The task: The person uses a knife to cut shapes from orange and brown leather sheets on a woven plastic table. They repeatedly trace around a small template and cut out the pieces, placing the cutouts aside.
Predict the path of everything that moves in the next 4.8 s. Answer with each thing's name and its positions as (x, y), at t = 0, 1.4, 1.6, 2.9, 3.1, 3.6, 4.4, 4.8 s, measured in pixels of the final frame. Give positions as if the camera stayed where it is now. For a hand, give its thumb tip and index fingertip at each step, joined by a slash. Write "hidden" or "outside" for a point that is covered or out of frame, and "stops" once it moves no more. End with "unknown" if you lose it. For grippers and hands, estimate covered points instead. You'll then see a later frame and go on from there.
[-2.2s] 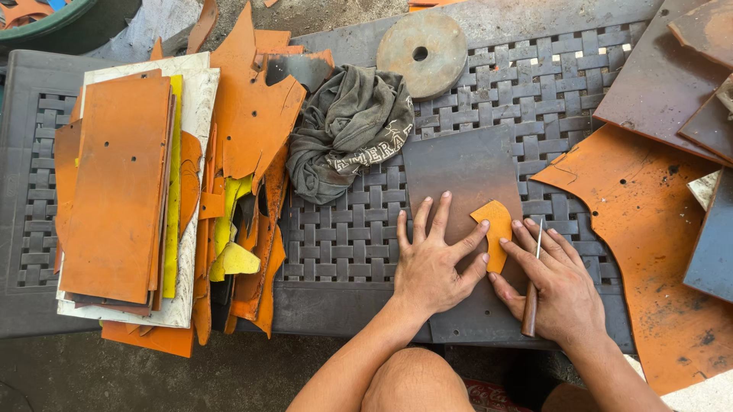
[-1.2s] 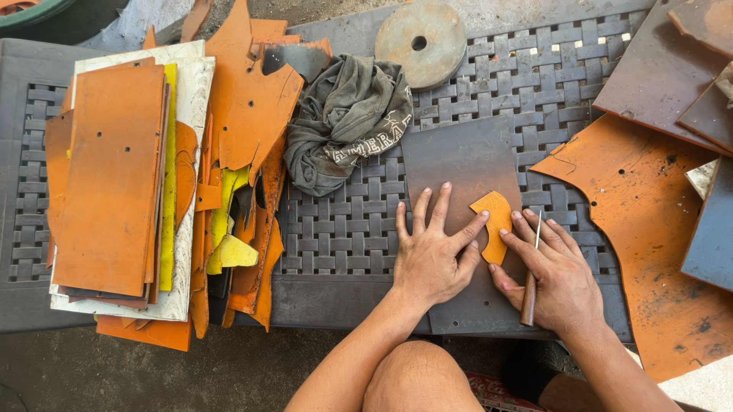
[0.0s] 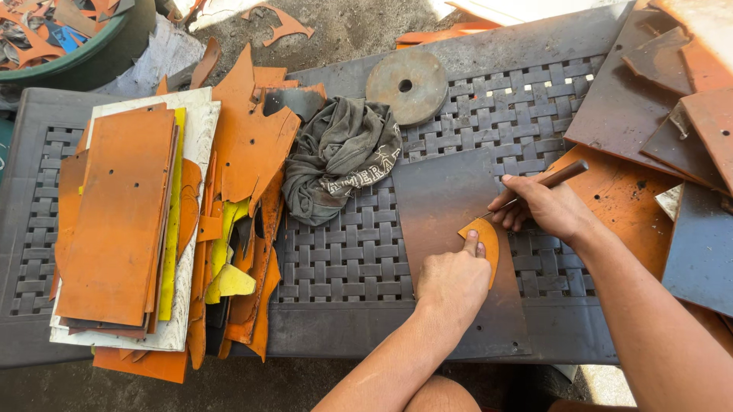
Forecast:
small curved orange template: (488, 243) (488, 241) (490, 282) (477, 258) (481, 270) (484, 273) (486, 258) (484, 256)
wooden-handled pointed knife: (538, 187) (552, 347) (510, 356) (494, 212) (475, 213) (474, 220) (492, 181) (483, 179)
left hand: (465, 276)/(475, 245) (473, 263)/(472, 263) (484, 260)/(487, 255) (531, 285)/(513, 281) (531, 286)/(513, 280) (527, 285)/(510, 277) (518, 282)/(501, 270) (517, 281)/(499, 273)
right hand: (509, 177)/(497, 207) (525, 311)/(517, 297) (489, 324)/(496, 314) (449, 219)/(468, 240) (439, 233)/(466, 251) (441, 241)/(466, 258) (459, 193)/(471, 211) (452, 194)/(467, 208)

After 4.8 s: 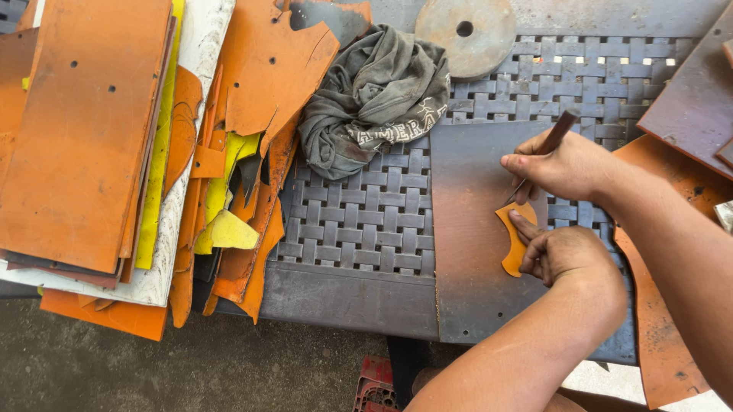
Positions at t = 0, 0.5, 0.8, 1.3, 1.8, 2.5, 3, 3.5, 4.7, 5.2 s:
small curved orange template: (517, 238) (509, 241) (454, 290) (448, 301) (429, 306) (471, 286) (476, 276) (473, 278) stops
wooden-handled pointed knife: (543, 151) (669, 264) (500, 311) (537, 335) (536, 288) (537, 300) (527, 306) (521, 317) stops
rectangular brown-gray gradient sheet: (491, 231) (491, 231) (490, 233) (494, 238) (493, 198) (490, 202) (485, 200) stops
left hand: (553, 269)/(531, 258) (516, 304)/(502, 296) (456, 337)/(444, 301) (434, 334)/(419, 313) (407, 279)/(416, 276) (437, 277)/(447, 264) (482, 312)/(456, 270) (477, 319)/(457, 272) (451, 320)/(454, 273) (461, 319)/(455, 274)
right hand: (502, 163)/(513, 182) (617, 236)/(610, 222) (482, 295)/(473, 273) (513, 318)/(531, 273) (514, 278)/(528, 242) (514, 281)/(524, 258) (501, 309)/(501, 279) (488, 317)/(490, 288) stops

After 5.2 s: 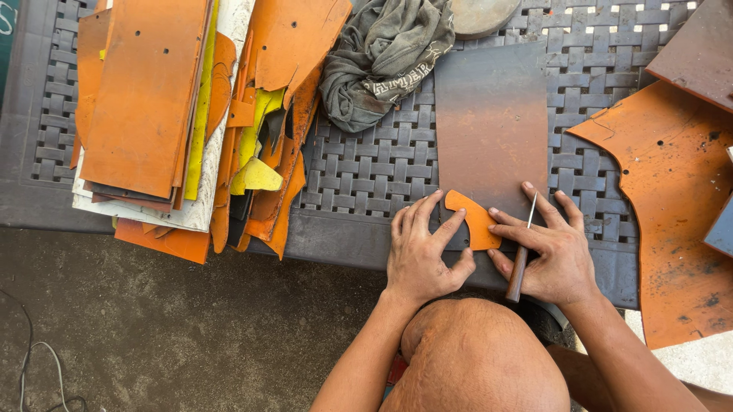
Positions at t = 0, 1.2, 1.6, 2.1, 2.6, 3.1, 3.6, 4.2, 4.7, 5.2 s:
wooden-handled pointed knife: (522, 252) (519, 253) (527, 246) (524, 252) (525, 250) (524, 249) (565, 242) (511, 156) (531, 228) (530, 228)
left hand: (467, 256)/(462, 216) (481, 252)/(458, 219) (482, 252)/(458, 217) (479, 252)/(458, 218) (479, 253)/(459, 218) (479, 254)/(458, 219) (477, 249)/(459, 214) (474, 256)/(460, 223) (478, 250)/(461, 223) (482, 250)/(457, 220)
right hand: (489, 256)/(493, 232) (491, 255)/(490, 231) (496, 252)/(501, 215) (492, 258)/(495, 229) (492, 256)/(494, 229) (490, 256)/(493, 230) (535, 216)/(528, 207) (477, 150)/(467, 171) (492, 253)/(494, 220) (494, 253)/(496, 222)

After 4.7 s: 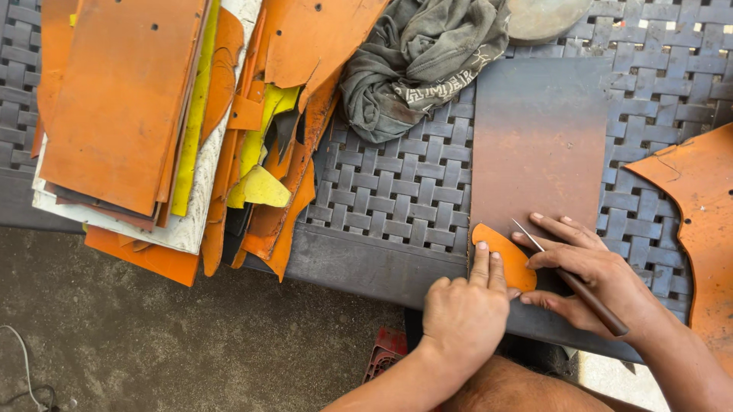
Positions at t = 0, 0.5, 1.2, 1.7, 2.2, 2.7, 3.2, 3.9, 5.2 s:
small curved orange template: (508, 256) (508, 256) (512, 256) (513, 256) (510, 255) (502, 245) (505, 250) (508, 246) (481, 231)
wooden-handled pointed knife: (576, 283) (573, 279) (575, 279) (573, 281) (589, 271) (550, 198) (585, 254) (604, 349) (588, 344)
left hand: (508, 294)/(490, 259) (514, 299)/(487, 258) (518, 305)/(487, 258) (515, 293)/(496, 257) (497, 289)/(491, 251) (509, 293)/(501, 282) (507, 291)/(496, 281) (507, 288)/(500, 283) (513, 295)/(514, 284)
right hand: (525, 303)/(532, 265) (526, 301)/(532, 266) (528, 298)/(533, 265) (528, 298)/(534, 268) (538, 274)/(540, 255) (501, 192)/(495, 215) (537, 235)/(530, 247) (579, 299)/(559, 295) (545, 302)/(527, 308)

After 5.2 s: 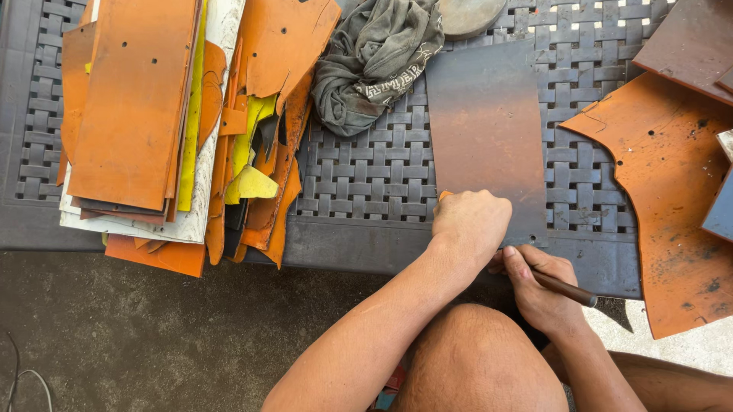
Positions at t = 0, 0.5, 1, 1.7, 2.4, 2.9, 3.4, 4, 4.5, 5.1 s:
small curved orange template: (444, 197) (449, 196) (461, 214) (478, 232) (482, 235) (474, 220) (474, 220) (473, 220) (411, 214) (433, 227)
wooden-handled pointed knife: (547, 280) (637, 265) (445, 192) (440, 198) (439, 231) (426, 164) (418, 157) (579, 231) (530, 257) (528, 256)
rectangular brown-gray gradient sheet: (487, 145) (487, 145) (487, 145) (487, 145) (487, 145) (487, 145) (487, 145) (487, 145) (475, 159) (470, 162)
left hand: (480, 248)/(478, 238) (492, 226)/(495, 228) (529, 242)/(522, 240) (529, 244)/(518, 239) (528, 242)/(513, 234) (527, 240)/(509, 230) (524, 242)/(505, 231) (486, 268)/(469, 262) (417, 240)/(392, 224) (404, 224)/(415, 214)
right hand: (507, 249)/(495, 261) (583, 209)/(581, 235) (413, 217)/(452, 229) (421, 219)/(451, 219) (408, 228)/(426, 217) (397, 187)/(432, 191) (399, 180)/(428, 183) (544, 208)/(551, 204) (503, 244)/(513, 235) (507, 235)/(513, 231)

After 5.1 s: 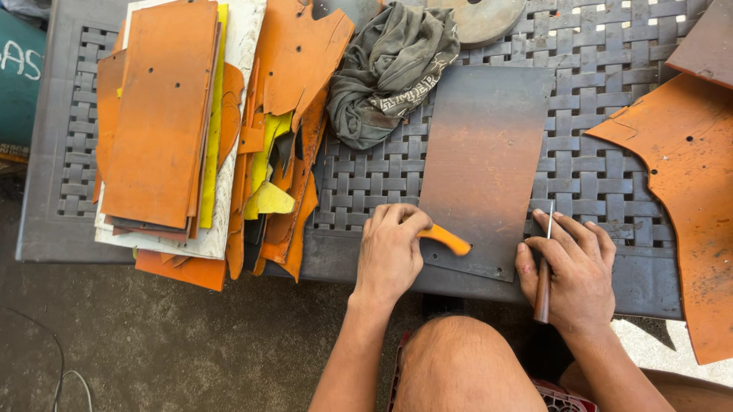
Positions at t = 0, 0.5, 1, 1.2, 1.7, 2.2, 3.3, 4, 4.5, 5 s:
small curved orange template: (444, 238) (466, 228) (488, 235) (489, 234) (494, 232) (494, 229) (492, 227) (444, 222) (465, 239) (489, 236)
wooden-handled pointed knife: (545, 269) (546, 268) (542, 271) (543, 270) (545, 271) (545, 268) (542, 272) (544, 272) (543, 271) (534, 280)
left hand: (414, 235)/(425, 225) (452, 237)/(453, 206) (489, 272)/(478, 227) (495, 279)/(477, 225) (511, 278)/(475, 226) (475, 254)/(478, 228) (485, 250)/(468, 212) (441, 236)/(419, 210) (458, 253)/(453, 224) (494, 261)/(475, 216)
right hand: (522, 247)/(529, 242) (523, 247)/(530, 241) (508, 256)/(527, 244) (508, 257)/(527, 245) (514, 254)/(527, 245) (517, 245)/(528, 242) (508, 256)/(524, 246) (521, 252)/(525, 244) (515, 251)/(526, 243) (494, 273)/(513, 258)

